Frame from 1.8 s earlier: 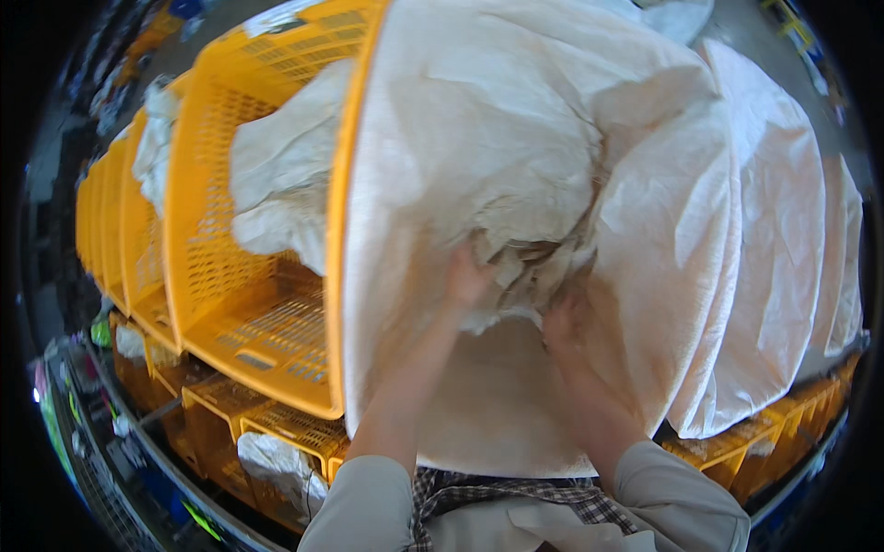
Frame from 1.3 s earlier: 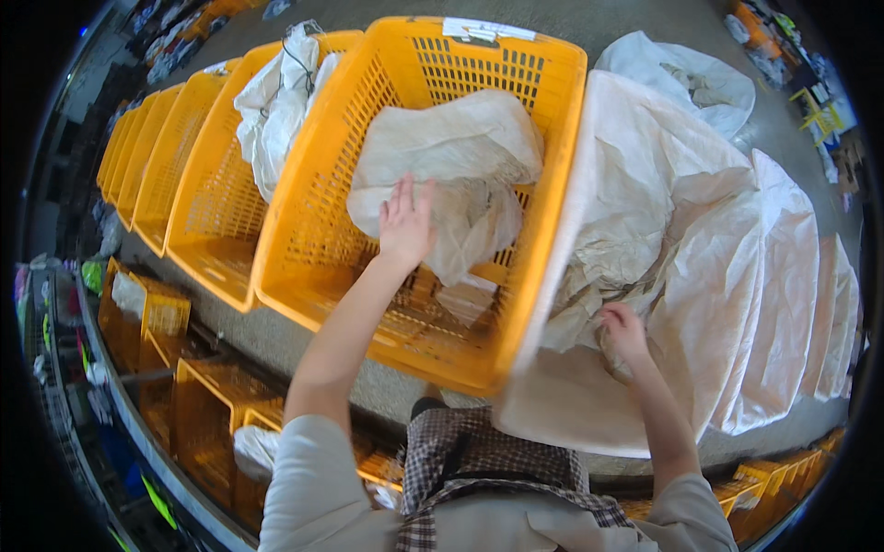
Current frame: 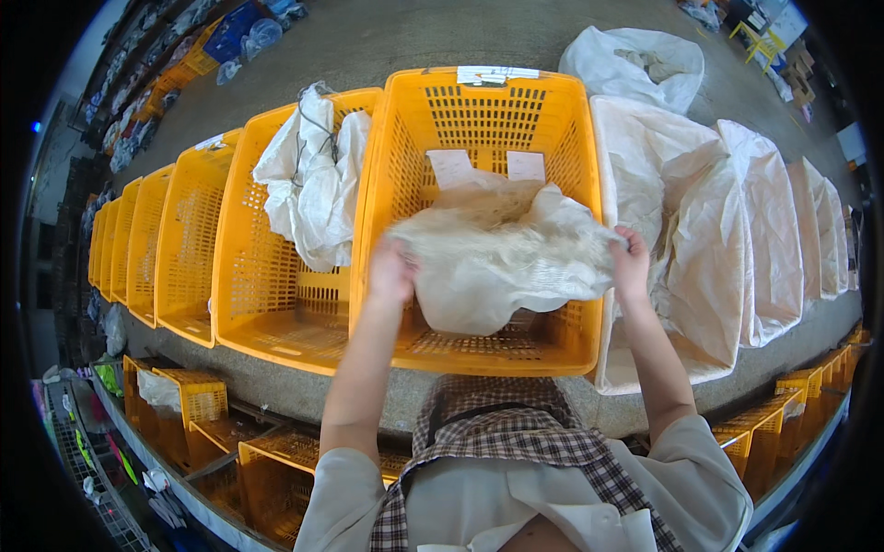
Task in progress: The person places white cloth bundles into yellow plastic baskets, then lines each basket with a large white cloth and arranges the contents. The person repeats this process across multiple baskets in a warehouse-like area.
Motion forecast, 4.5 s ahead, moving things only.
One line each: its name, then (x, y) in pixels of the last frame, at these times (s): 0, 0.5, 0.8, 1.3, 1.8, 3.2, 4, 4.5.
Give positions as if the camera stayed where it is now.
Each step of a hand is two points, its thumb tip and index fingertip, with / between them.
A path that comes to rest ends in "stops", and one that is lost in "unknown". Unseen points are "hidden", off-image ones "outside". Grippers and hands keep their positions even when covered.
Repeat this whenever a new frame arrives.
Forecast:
cream woven liner sack: (670, 241) (670, 241) (670, 241) (670, 241) (670, 241) (680, 233) (697, 229) (691, 232)
yellow plastic basket with cream liner: (666, 251) (666, 251) (666, 251) (666, 251) (666, 251) (659, 243) (680, 236) (669, 236)
frayed beige woven sack: (497, 255) (478, 298) (484, 304) (490, 276) (481, 279) (510, 257) (530, 234) (520, 216)
left hand: (398, 240)/(400, 240) (326, 364)/(335, 358) (347, 387)/(347, 378) (303, 348)/(303, 350) (272, 362)/(265, 369) (605, 200)/(613, 181) (638, 186)/(644, 175) (585, 207)/(605, 169)
right hand: (613, 239)/(615, 230) (653, 336)/(644, 325) (641, 385)/(656, 373) (515, 312)/(522, 297) (520, 261)/(523, 255) (649, 378)/(671, 379) (661, 355)/(682, 363) (592, 210)/(614, 188)

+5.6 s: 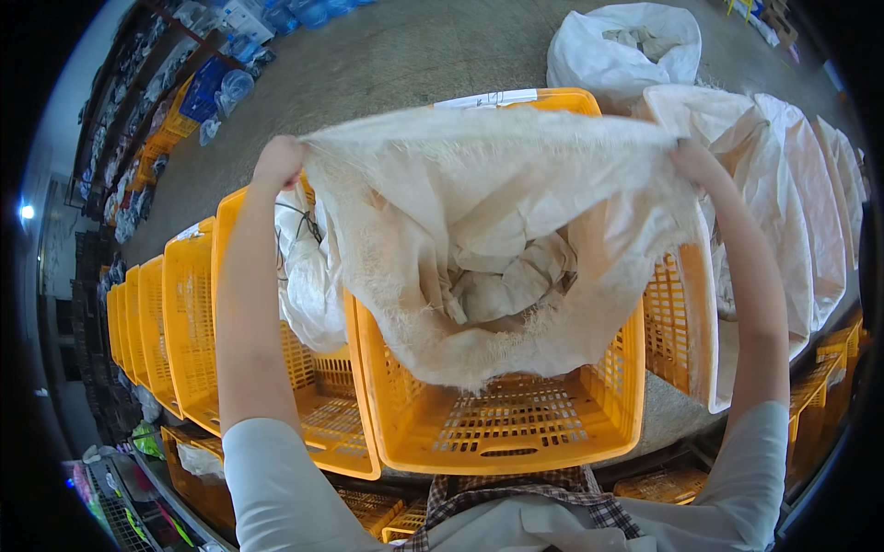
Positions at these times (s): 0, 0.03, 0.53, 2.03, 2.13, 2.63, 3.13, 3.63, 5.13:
frayed beige woven sack: (497, 248) (498, 240) (482, 198) (528, 280) (524, 288) (487, 352) (510, 299) (492, 324) (509, 267)
white sack with black drawstring: (309, 269) (309, 269) (309, 269) (309, 269) (309, 269) (309, 269) (309, 269) (309, 269) (232, 303)
left hand: (303, 148)/(304, 155) (300, 137)/(306, 142) (367, 133)/(341, 122) (466, 339)/(479, 322) (448, 358)/(453, 349) (390, 465)/(392, 459) (438, 421)/(434, 412) (463, 421)/(461, 395) (281, 370)/(278, 363)
right hand: (680, 155)/(676, 152) (668, 133)/(661, 135) (605, 114)/(594, 126) (600, 462)/(589, 445) (607, 467)/(605, 444) (607, 464)/(606, 456) (577, 418)/(586, 403) (522, 379)/(512, 342) (338, 373)/(368, 337)

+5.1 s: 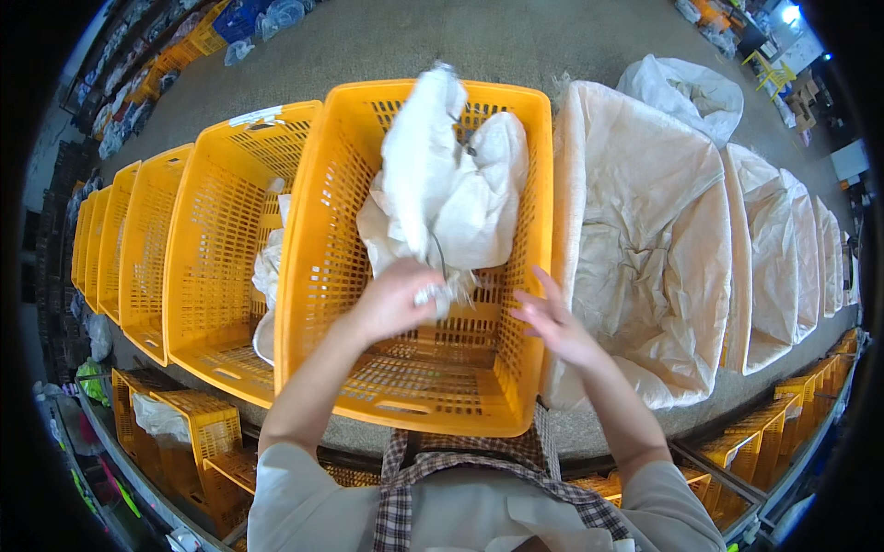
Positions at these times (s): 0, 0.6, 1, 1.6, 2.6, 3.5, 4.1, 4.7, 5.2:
white sack with black drawstring: (442, 186) (371, 333) (432, 355) (373, 318) (434, 169) (423, 195) (422, 233) (398, 273) (402, 291)
left hand: (431, 300)/(435, 288) (238, 413)/(220, 382) (320, 260)/(285, 214) (254, 220)/(244, 208) (333, 73)/(312, 59) (316, 165)/(333, 136) (312, 368)/(319, 359) (319, 380)/(318, 362) (312, 423)/(312, 418)
right hand: (531, 303)/(541, 273) (567, 243)/(546, 230) (663, 400)/(661, 389) (487, 309)/(505, 262) (552, 74)/(580, 77) (551, 235)/(571, 215) (485, 402)/(496, 391) (510, 459)/(509, 448) (486, 440)/(495, 421)

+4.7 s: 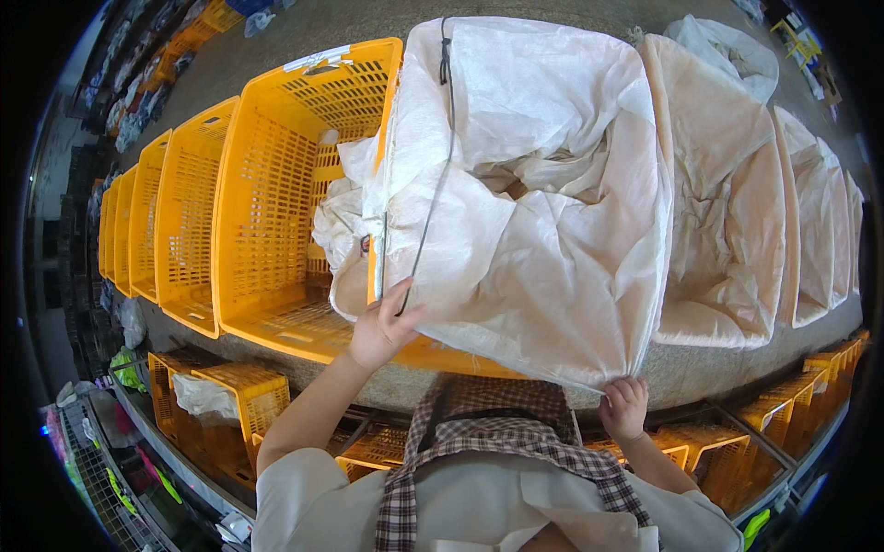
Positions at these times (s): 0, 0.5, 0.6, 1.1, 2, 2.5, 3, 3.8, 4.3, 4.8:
white sack with black drawstring: (522, 200) (506, 234) (495, 242) (443, 266) (511, 213) (516, 186) (515, 192) (421, 192) stops
white sack with red tie: (345, 228) (345, 228) (345, 228) (345, 228) (345, 228) (345, 228) (345, 228) (356, 221) (245, 290) (233, 289)
left hand: (413, 330)/(417, 309) (402, 380)/(403, 374) (392, 378)/(394, 368) (399, 377)/(398, 362) (443, 372)/(440, 354) (513, 314)/(515, 282) (497, 306)/(486, 295) (351, 272)/(349, 253) (197, 368)/(204, 358) (181, 350)/(163, 333)
right hand: (607, 401)/(608, 389) (571, 386)/(581, 366) (557, 384)/(571, 365) (518, 369)/(515, 352) (518, 320)/(525, 289) (528, 226)/(524, 200) (541, 165)/(544, 145) (494, 241)/(491, 236) (346, 193)/(351, 147) (285, 144)/(289, 129)

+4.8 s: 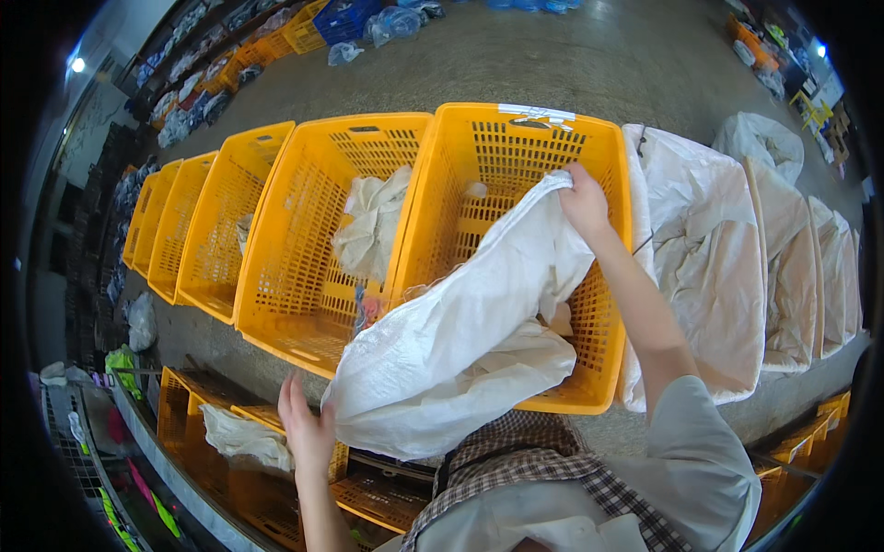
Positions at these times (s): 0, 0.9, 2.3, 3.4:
white sack with red tie: (456, 331) (463, 268) (514, 196) (509, 205)
left hand: (331, 402)/(304, 375) (332, 201)/(323, 187) (448, 114)/(431, 112) (449, 106)/(427, 109)
right hand: (557, 190)/(556, 176) (644, 222)/(647, 211) (604, 121)/(617, 129) (623, 125)/(627, 137)

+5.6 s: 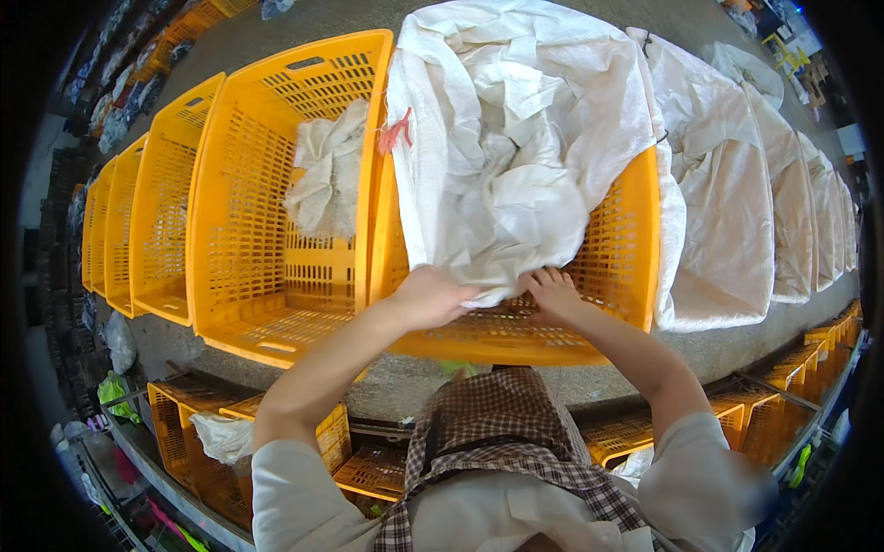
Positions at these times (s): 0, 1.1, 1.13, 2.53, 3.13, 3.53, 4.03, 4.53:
white sack with red tie: (511, 152) (489, 178) (490, 178) (526, 208) (526, 192) (510, 221) (522, 205) (513, 168)
crumpled off-white sack: (327, 172) (327, 172) (327, 172) (327, 172) (327, 172) (327, 172) (327, 172) (358, 169)
left hand: (458, 308)/(459, 299) (396, 379)/(392, 365) (397, 379)/(394, 365) (491, 372)/(497, 339) (510, 290)/(502, 248) (448, 313)/(440, 297) (515, 235)/(524, 222) (321, 202)/(320, 200)
right hand: (531, 316)/(528, 278) (522, 234)/(506, 242) (522, 231)/(497, 243) (616, 323)/(620, 316) (634, 339)/(623, 321) (554, 211)/(562, 190) (540, 274)/(538, 270) (508, 257)/(508, 249)

